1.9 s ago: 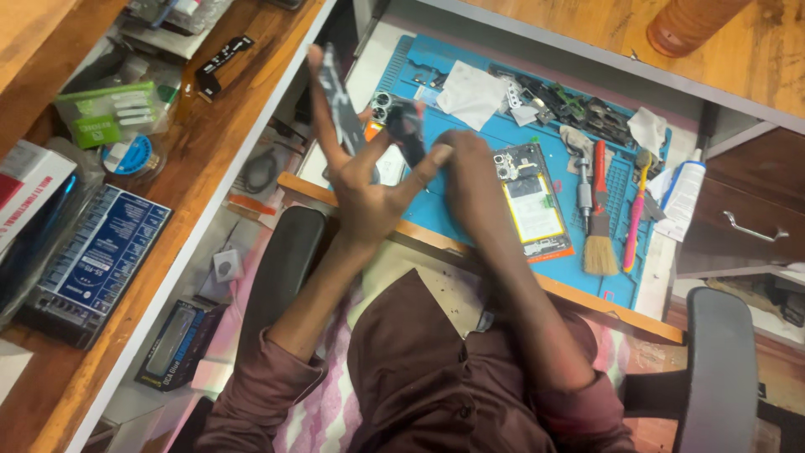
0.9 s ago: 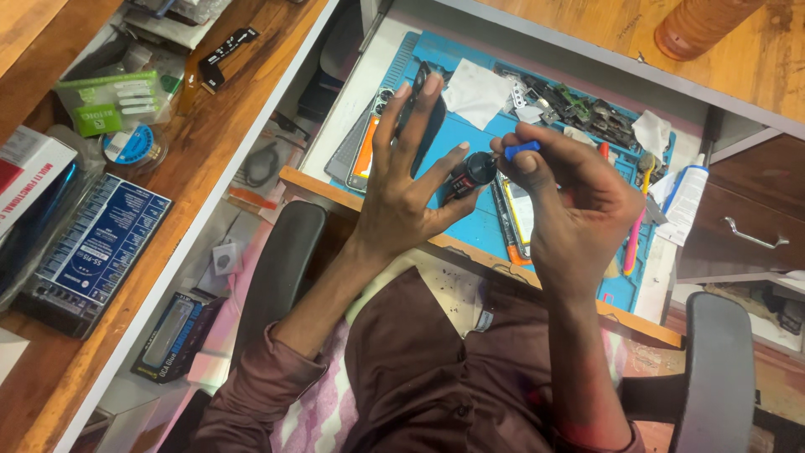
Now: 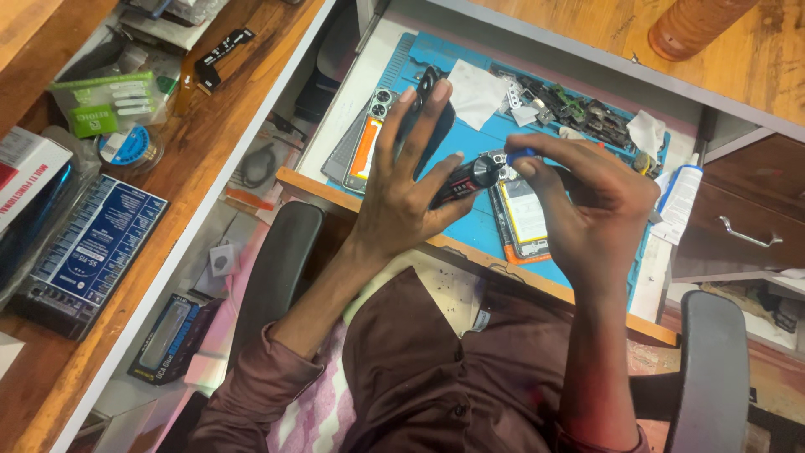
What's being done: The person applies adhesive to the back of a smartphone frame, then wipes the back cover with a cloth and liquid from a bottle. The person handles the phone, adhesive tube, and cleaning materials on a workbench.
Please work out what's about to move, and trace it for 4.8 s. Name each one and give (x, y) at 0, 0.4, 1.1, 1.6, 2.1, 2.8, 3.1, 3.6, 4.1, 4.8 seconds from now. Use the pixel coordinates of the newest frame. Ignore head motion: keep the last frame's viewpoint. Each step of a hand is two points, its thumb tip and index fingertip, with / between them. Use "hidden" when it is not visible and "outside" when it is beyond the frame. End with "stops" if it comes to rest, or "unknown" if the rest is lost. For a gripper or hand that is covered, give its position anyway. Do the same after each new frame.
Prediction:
adhesive tube: (463, 181) (467, 176) (613, 132) (753, 53) (724, 64) stops
blue tube cap: (519, 156) (479, 159) (667, 40) hidden hidden hidden hidden hidden hidden hidden
phone back cover: (428, 120) (418, 120) (405, 131) (418, 159) (409, 155) (405, 160) (403, 160) (403, 158) (408, 151) (410, 150)
silver screwdriver: (587, 191) (587, 191) (587, 191) (587, 191) (564, 172) (533, 146) (503, 169) (499, 177) (624, 106) (591, 137)
left hand: (479, 197)/(462, 166) (484, 198)/(468, 155) (452, 166)/(459, 127) (398, 118)/(376, 65) (387, 117)/(360, 66) (388, 123)/(361, 74) (391, 123)/(359, 75) (386, 121)/(360, 73) (395, 121)/(370, 71) (399, 121)/(379, 81)
right hand: (521, 161)/(522, 135) (495, 183)/(509, 142) (608, 176)/(609, 146) (765, 54)/(783, 60) (562, 187)/(592, 170) (527, 159)/(546, 113) (488, 181)/(504, 127) (484, 184)/(497, 135) (629, 115)/(642, 82) (600, 143)/(611, 126)

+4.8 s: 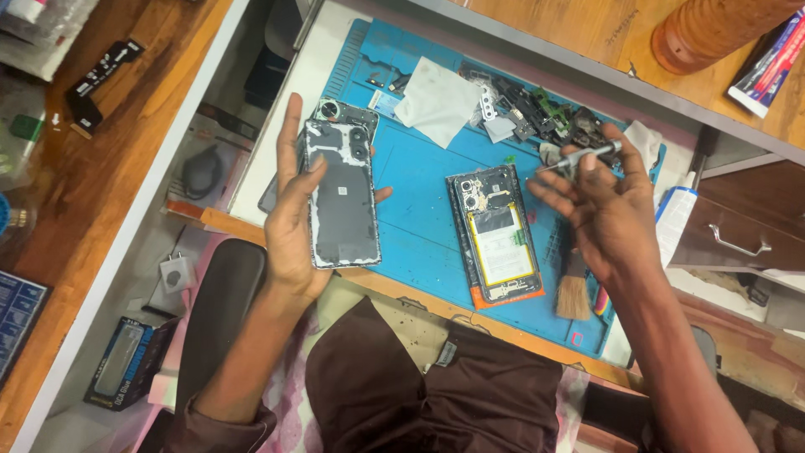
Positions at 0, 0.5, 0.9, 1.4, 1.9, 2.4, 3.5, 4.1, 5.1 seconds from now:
phone back cover: (342, 194) (342, 200) (344, 206) (346, 208) stops
silver screwdriver: (579, 157) (557, 167) (514, 166) (506, 168) (508, 168) (514, 168) (477, 190) (470, 194) (474, 175)
left hand: (320, 164)/(294, 96) (322, 171)/(303, 111) (325, 173)/(307, 116) (325, 176)/(310, 119) (327, 177)/(315, 121) (328, 179)/(318, 123) (330, 179)/(319, 123) (330, 179)/(300, 117) (316, 181)/(308, 115)
right hand: (590, 160)/(606, 130) (559, 171)/(578, 137) (513, 177)/(539, 135) (499, 178)/(534, 133) (502, 179)/(538, 132) (506, 179)/(550, 130) (499, 202)/(477, 165) (492, 204)/(470, 160) (466, 196)/(477, 143)

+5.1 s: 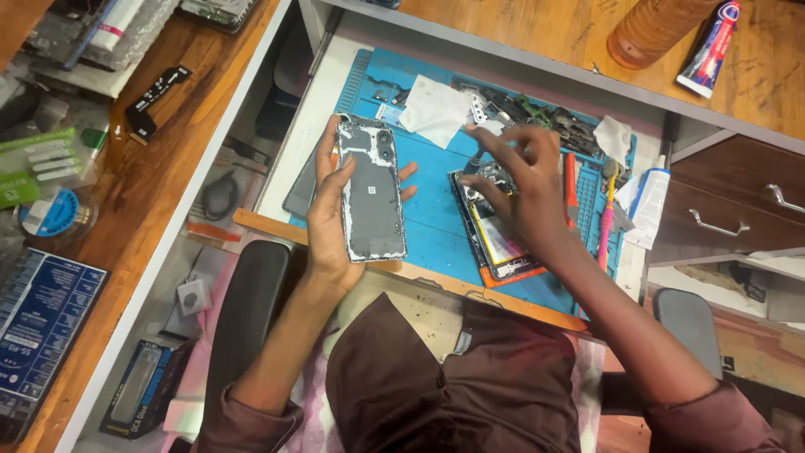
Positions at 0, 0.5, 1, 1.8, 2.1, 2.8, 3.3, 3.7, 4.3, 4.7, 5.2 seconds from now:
phone back cover: (371, 191) (371, 194) (368, 192) (367, 194) (383, 198) (475, 249) (530, 237) (534, 206) (498, 203) stops
silver screwdriver: (475, 160) (476, 165) (473, 163) (565, 153) (551, 177) (555, 196) stops
left hand: (347, 162)/(337, 114) (345, 163)/(333, 113) (342, 163)/(334, 110) (345, 164)/(343, 118) (371, 172)/(381, 141) (441, 227)/(443, 167) (408, 172)/(473, 158) (462, 188)/(461, 163) (456, 189)/(457, 161) (460, 197)/(463, 167) (463, 201)/(464, 169)
right hand: (469, 183)/(476, 133) (485, 172)/(470, 128) (479, 179)/(465, 134) (546, 173)/(560, 126) (546, 195)/(552, 161) (545, 245)/(478, 227) (600, 249)/(513, 225) (522, 236)/(561, 187) (481, 236)/(529, 193) (477, 235)/(523, 201) (476, 236)/(506, 185)

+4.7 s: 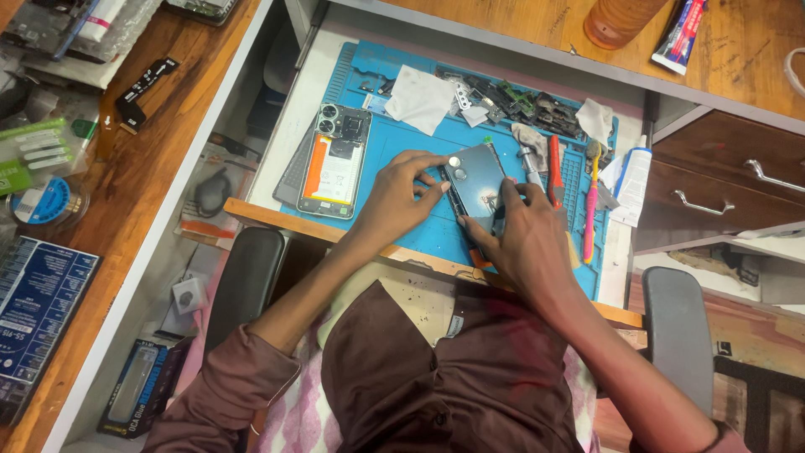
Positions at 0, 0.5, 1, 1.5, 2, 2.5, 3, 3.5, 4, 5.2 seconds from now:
phone back cover: (483, 191) (480, 191) (479, 191) (483, 198) (491, 199) (480, 183) (468, 174) (468, 163) (457, 164) (465, 172)
smartphone with yellow-edged battery: (481, 201) (479, 201) (479, 200) (483, 202) (491, 202) (480, 185) (468, 176) (469, 164) (456, 165) (464, 174)
orange and black packet: (470, 237) (470, 237) (470, 237) (470, 237) (468, 229) (448, 218) (435, 215) (439, 214) (428, 215) (434, 218)
left hand: (446, 186)/(448, 158) (450, 189)/(449, 159) (458, 191)/(444, 158) (464, 199)/(446, 162) (467, 203)/(443, 134) (448, 171)/(460, 163) (434, 164)/(448, 154) (451, 179)/(442, 137) (438, 170)/(432, 143) (455, 192)/(440, 149)
right hand: (464, 221)/(507, 187) (463, 222)/(489, 172) (464, 222)/(484, 170) (494, 189)/(507, 158) (498, 189)/(505, 166) (512, 171)/(495, 143) (498, 203)/(480, 156) (502, 201)/(492, 132) (494, 219)/(484, 136) (453, 230)/(467, 159)

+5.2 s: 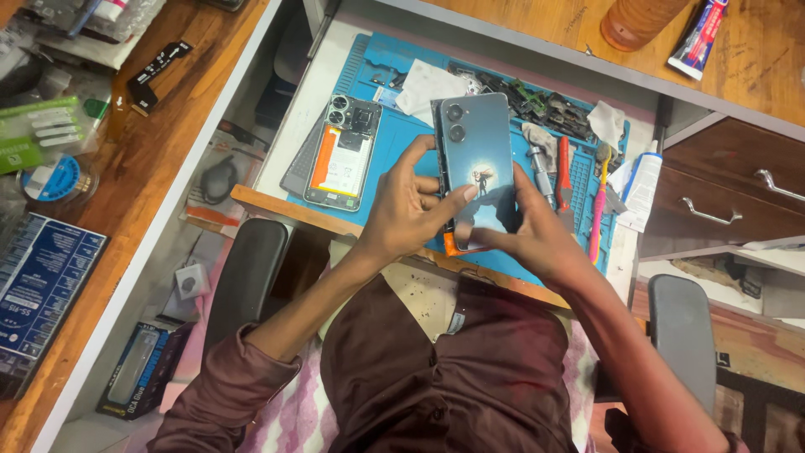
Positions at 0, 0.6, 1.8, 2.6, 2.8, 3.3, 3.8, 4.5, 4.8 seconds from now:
phone back cover: (481, 170) (498, 185) (505, 220) (490, 226) (483, 223) (485, 217) (487, 194) (474, 167) hidden
smartphone with yellow-edged battery: (481, 171) (498, 186) (505, 220) (490, 226) (483, 223) (485, 217) (487, 194) (469, 170) (507, 172)
orange and black packet: (449, 214) (454, 218) hidden (443, 251) (436, 259) (440, 254) (439, 237) (453, 208) (453, 183)
left hand: (470, 190)/(456, 145) (477, 209)/(471, 151) (488, 218)/(488, 185) (453, 172)/(467, 177) (448, 170)/(461, 172) (469, 193)/(462, 168) (474, 203)/(462, 137) (461, 176)/(446, 134) (453, 159)/(445, 120)
right hand: (465, 227)/(481, 158) (523, 179)/(510, 170) (530, 169)/(537, 161) (508, 179)/(497, 165) (492, 194)/(494, 159) (491, 204)/(495, 152) (494, 209)/(501, 146) (460, 217)/(491, 147) (529, 185)/(504, 166)

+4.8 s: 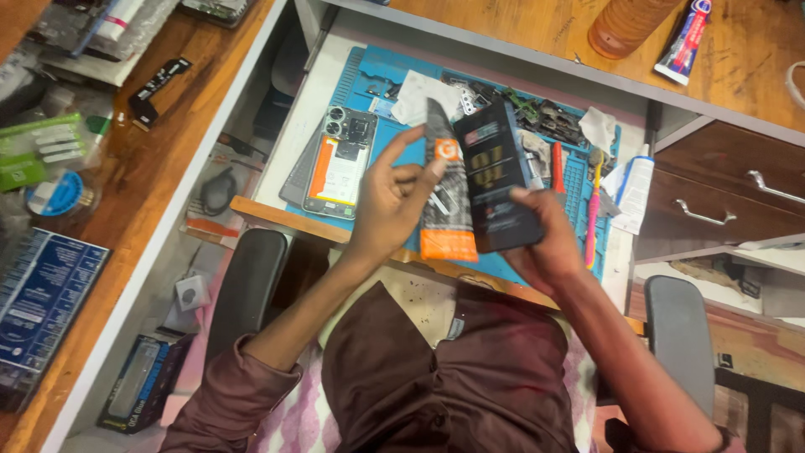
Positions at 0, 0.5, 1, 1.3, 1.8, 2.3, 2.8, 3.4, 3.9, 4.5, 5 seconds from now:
smartphone with yellow-edged battery: (498, 176) (530, 158) (443, 211) (441, 212) (445, 220) (508, 174) (621, 132) (602, 140) (593, 143) (581, 147) (499, 190)
orange and black packet: (445, 189) (470, 209) stops
printed clear screen film: (496, 174) (530, 155) (444, 209) (442, 209) (445, 216) (512, 256) (451, 206) (468, 208) (469, 208) (470, 208) hidden
left hand: (443, 165)/(435, 128) (455, 195)/(438, 137) (419, 160)/(423, 143) (420, 157)/(407, 123) (435, 181)/(431, 173) (500, 319)/(515, 306) (452, 129)/(461, 123) (484, 147)/(492, 144) (487, 154)/(490, 150) (484, 156)/(492, 137) (468, 168)/(476, 146)
right hand: (519, 189)/(495, 171) (531, 176)/(514, 135) (453, 231)/(438, 191) (453, 231)/(440, 193) (457, 231)/(440, 199) (594, 160)/(496, 146) (699, 133)/(622, 94) (666, 135)/(596, 102) (658, 136)/(585, 104) (648, 138)/(576, 107) (555, 170)/(487, 168)

